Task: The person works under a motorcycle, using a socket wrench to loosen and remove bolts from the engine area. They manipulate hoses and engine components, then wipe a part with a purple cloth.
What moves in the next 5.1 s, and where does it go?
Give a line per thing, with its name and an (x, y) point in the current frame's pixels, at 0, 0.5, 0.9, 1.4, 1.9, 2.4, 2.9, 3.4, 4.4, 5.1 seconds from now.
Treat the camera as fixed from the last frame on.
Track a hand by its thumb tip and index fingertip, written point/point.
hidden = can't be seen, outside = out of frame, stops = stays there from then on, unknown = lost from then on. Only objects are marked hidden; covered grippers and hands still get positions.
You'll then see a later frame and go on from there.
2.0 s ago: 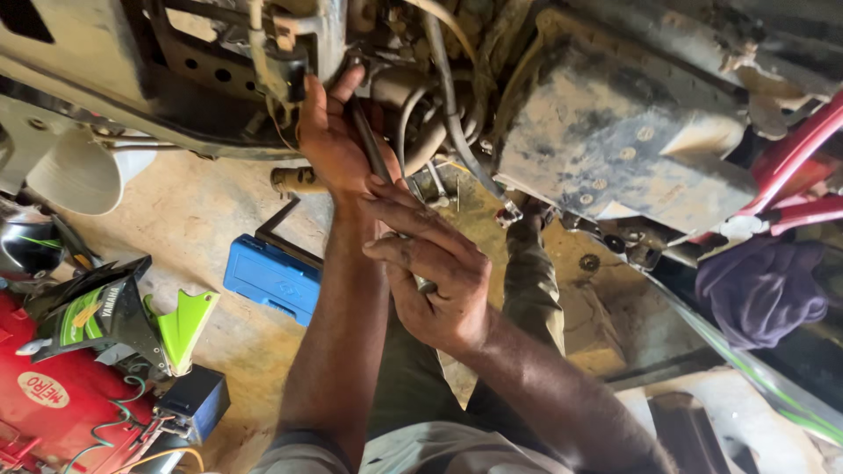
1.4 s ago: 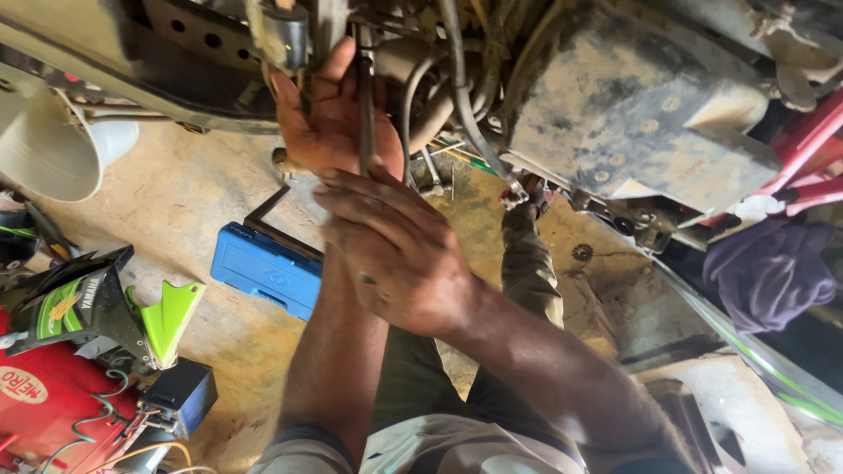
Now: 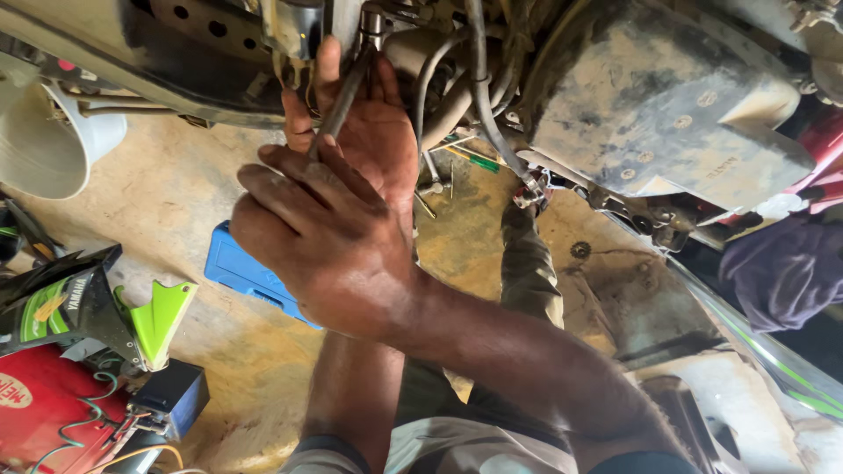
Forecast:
long steel socket wrench: (332, 121) (333, 127) (335, 129) (338, 133) (424, 143) (466, 145) (478, 129) (490, 116) (501, 104) (490, 123)
thin black rubber hose: (421, 99) (421, 99) (421, 99) (421, 99) (421, 99) (421, 99) (421, 99) (447, 93) (468, 181) (455, 160)
dusty curved metal pipe: (444, 116) (444, 116) (444, 116) (444, 116) (444, 116) (444, 116) (444, 116) (329, 166) (357, 182) (430, 156)
left hand: (297, 135)/(293, 104) (309, 141)/(312, 116) (310, 136)/(312, 110) (311, 123)/(315, 91) (292, 69)/(362, 46) (295, 58)/(337, 21) (407, 107)/(393, 79) (442, 137)/(430, 127) (437, 101)/(442, 109) (436, 89)/(443, 54)
right hand: (259, 229)/(263, 218) (257, 247)/(268, 238) (240, 235)/(269, 224) (261, 239)/(270, 220) (445, 231)/(438, 243) (512, 200)/(510, 215) (533, 173)/(534, 187) (562, 144)/(547, 162) (564, 130)/(560, 153) (546, 149)/(539, 169)

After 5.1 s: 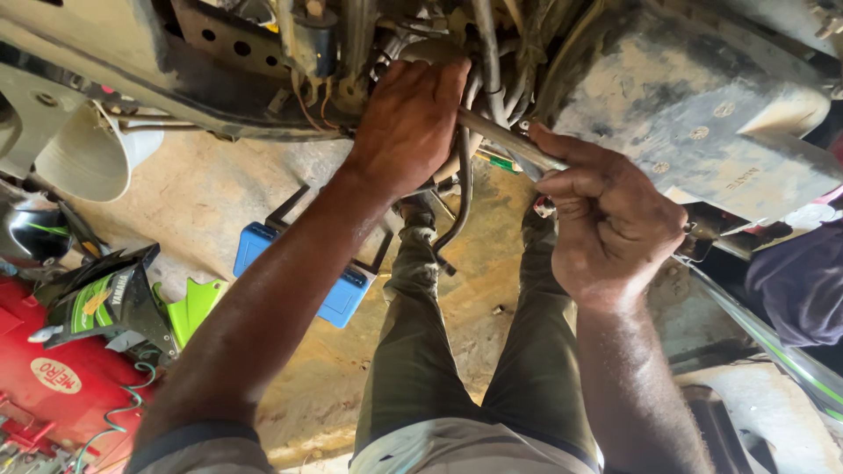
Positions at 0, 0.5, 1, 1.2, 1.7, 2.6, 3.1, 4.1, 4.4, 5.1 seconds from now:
long steel socket wrench: (501, 136) (489, 134) (491, 145) (485, 143) (482, 133) (498, 109) (484, 116) (487, 127) (482, 127) (473, 137)
thin black rubber hose: (466, 171) (510, 171) (483, 173) (472, 173) (445, 175) stops
dusty curved metal pipe: (441, 169) (392, 183) (423, 173) stops
left hand: (452, 97)/(458, 62) (453, 79)/(459, 88) unknown
right hand: (557, 161)/(550, 180) (540, 189)/(531, 208) (532, 211)/(531, 229) (532, 211)/(535, 228) (545, 207)/(544, 232) (639, 188)/(610, 208) (598, 204)/(576, 218) (564, 155)/(545, 141) (569, 163)/(550, 149) (558, 182)/(545, 168)

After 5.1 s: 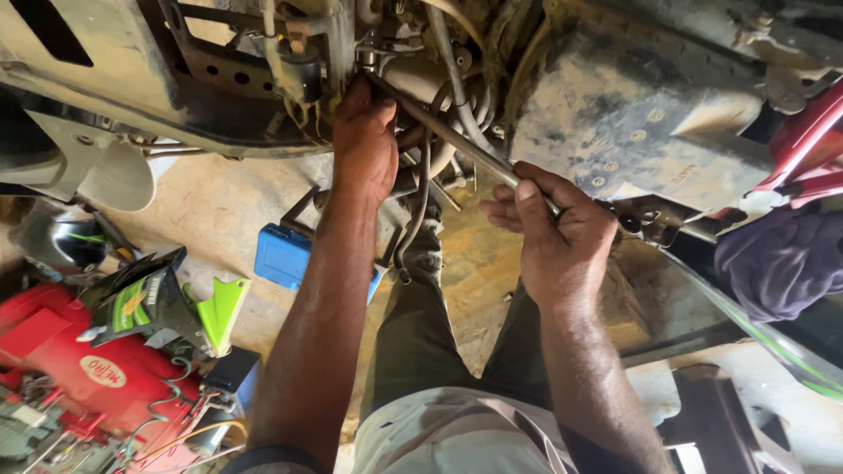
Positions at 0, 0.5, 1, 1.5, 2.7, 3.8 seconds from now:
long steel socket wrench: (456, 140) (469, 135) (471, 137) (471, 139) (448, 168) (446, 164)
left hand: (395, 102)/(393, 69) (411, 89)/(406, 78) (412, 94)/(407, 85) (411, 82)/(400, 73) (398, 78)/(398, 83) (409, 98)/(406, 85)
right hand: (528, 181)/(519, 167) (538, 180)/(532, 169) (540, 177)/(536, 166) (545, 177)/(539, 166) (549, 305)/(507, 278) (502, 276)/(499, 266)

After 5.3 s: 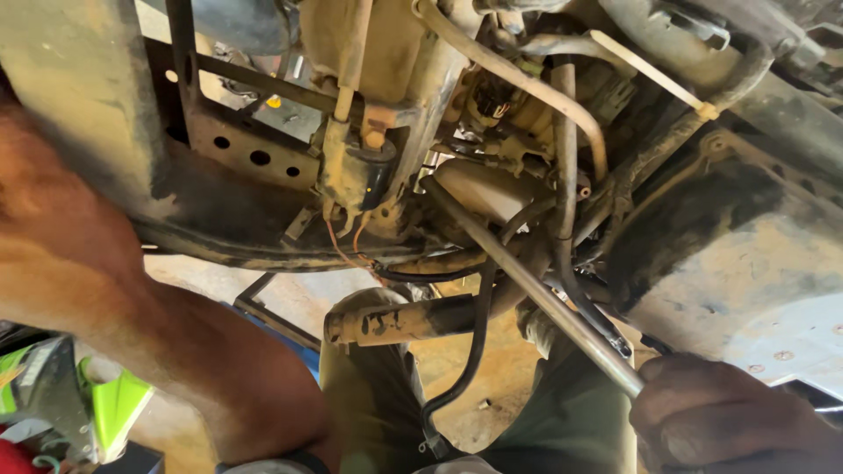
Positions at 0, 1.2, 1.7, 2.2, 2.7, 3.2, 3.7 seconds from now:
long steel socket wrench: (533, 286) (539, 286) (540, 277) (507, 253) (516, 257) (518, 269) (542, 281)
left hand: (24, 149)/(11, 127) (73, 160)/(60, 138) (410, 288)/(377, 239) (421, 169)/(427, 158) (397, 183)/(420, 172) (381, 184)/(416, 144) (419, 250)/(444, 223)
right hand: (675, 465)/(657, 447) (677, 459)/(658, 446) outside/(673, 472) outside/(682, 440) (774, 469)/(695, 434) outside outside

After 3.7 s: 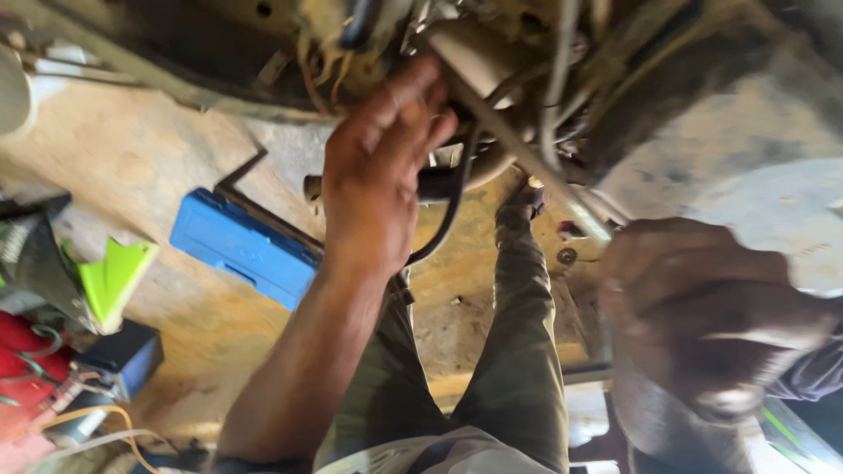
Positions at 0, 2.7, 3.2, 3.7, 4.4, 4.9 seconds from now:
left hand: (401, 108)/(430, 88) (510, 44)/outside (507, 82)/outside (541, 99)/(516, 13) (453, 123)/(457, 48) (456, 110)/(458, 50)

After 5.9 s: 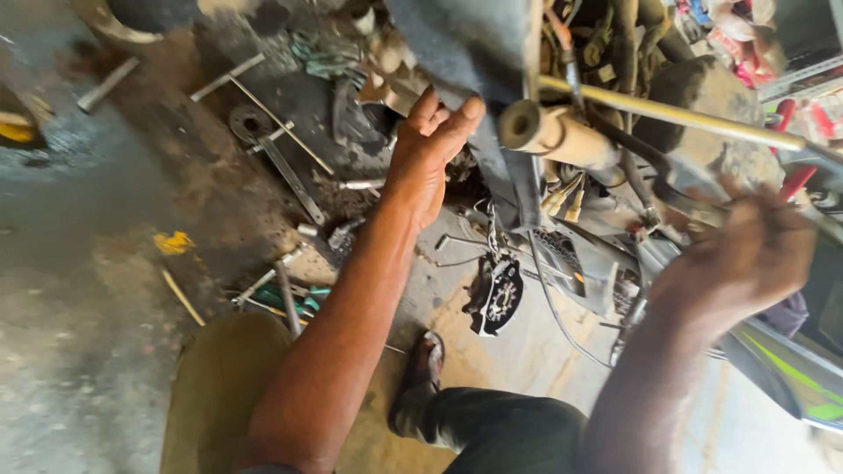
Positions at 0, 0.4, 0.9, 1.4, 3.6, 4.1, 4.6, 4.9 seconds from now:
long steel socket wrench: (685, 118) (646, 105) (649, 95) (677, 57) (666, 15) (690, 36) (716, 59) (733, 74)
left hand: (472, 113)/(466, 95) (449, 104)/(448, 81) (439, 111)/(441, 76) (396, 69)/(440, 76) (374, 52)/(426, 74) (423, 96)/(425, 69) (412, 87)/(435, 77) (394, 82)/(422, 88)
right hand: (733, 203)/(758, 179) (778, 113)/(766, 110) (763, 110)/(753, 104) (823, 49)/(799, 46) outside unknown

